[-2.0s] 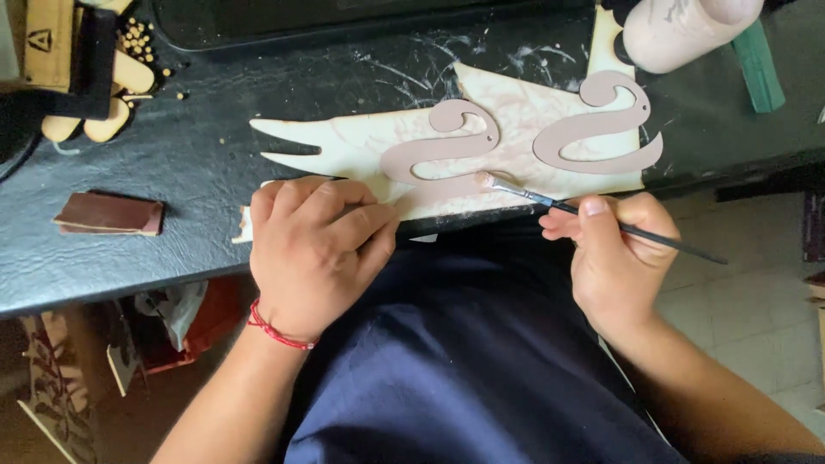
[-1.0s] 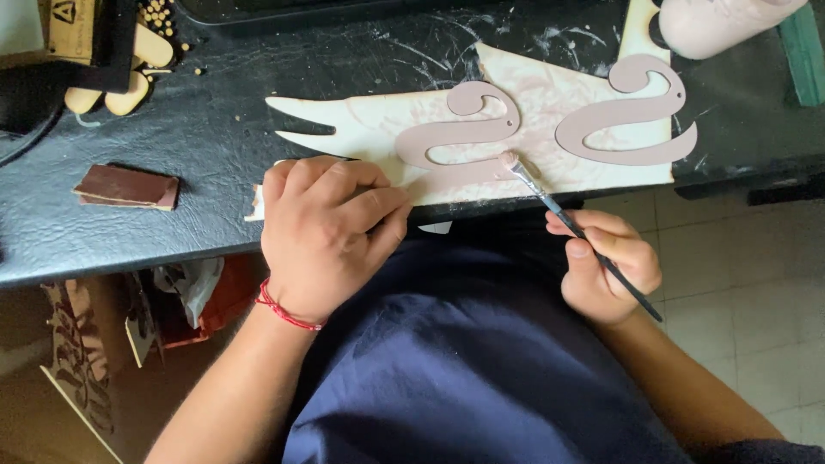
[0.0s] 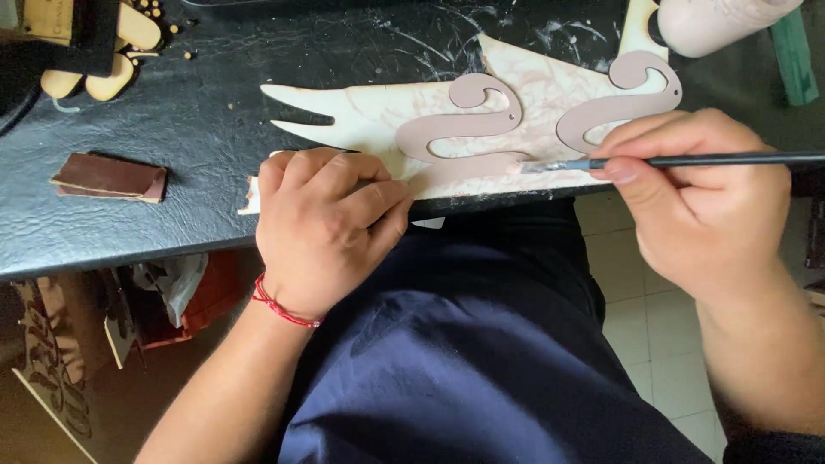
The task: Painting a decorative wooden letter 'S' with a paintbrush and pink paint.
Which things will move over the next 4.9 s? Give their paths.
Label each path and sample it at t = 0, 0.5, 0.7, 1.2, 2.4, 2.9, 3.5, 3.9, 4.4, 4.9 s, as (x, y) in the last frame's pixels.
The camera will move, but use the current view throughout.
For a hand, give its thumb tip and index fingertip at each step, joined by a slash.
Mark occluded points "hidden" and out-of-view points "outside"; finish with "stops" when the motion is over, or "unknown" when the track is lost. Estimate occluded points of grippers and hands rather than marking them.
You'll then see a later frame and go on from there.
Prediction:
black-handled paintbrush: (670, 161) (683, 155) (675, 165) (638, 124) (647, 50) (691, 80) (587, 65) (625, 57) (504, 56) (490, 56)
right hand: (603, 150)/(615, 156) (622, 150)/(634, 152) (578, 164)/(591, 162) (540, 152)/(549, 144) (580, 90)/(584, 83) (593, 124)/(597, 119) (536, 114)/(540, 112) (551, 119)/(553, 110) (446, 128)/(455, 114) (439, 92)/(446, 90)

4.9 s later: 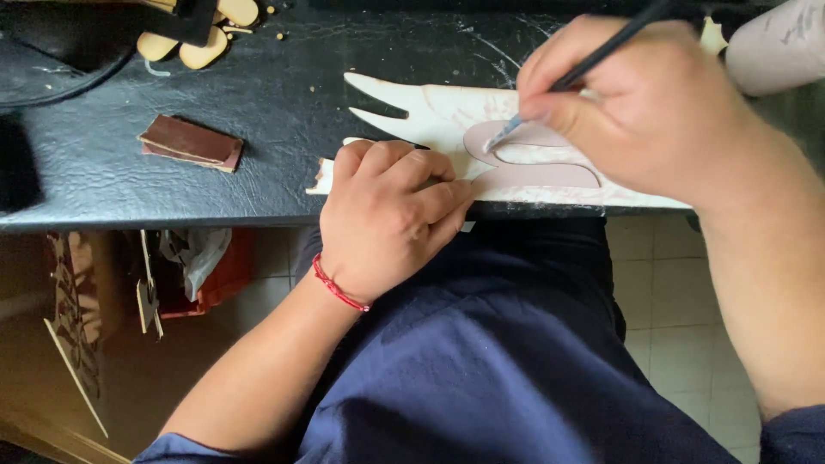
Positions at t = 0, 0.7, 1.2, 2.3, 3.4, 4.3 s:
black-handled paintbrush: (580, 70) (633, 99) (631, 114) (642, 113) (600, 137) (603, 136)
left hand: (470, 196)/(470, 189) (472, 198)/(469, 188) (472, 195)/(469, 185) (469, 242)/(446, 231) (427, 219)/(438, 197) (417, 222)/(441, 198)
right hand: (524, 99)/(529, 98) (545, 111)/(562, 103) (551, 130)/(563, 118) (575, 120)/(588, 113) (497, 150)/(506, 145) (511, 149)/(522, 148)

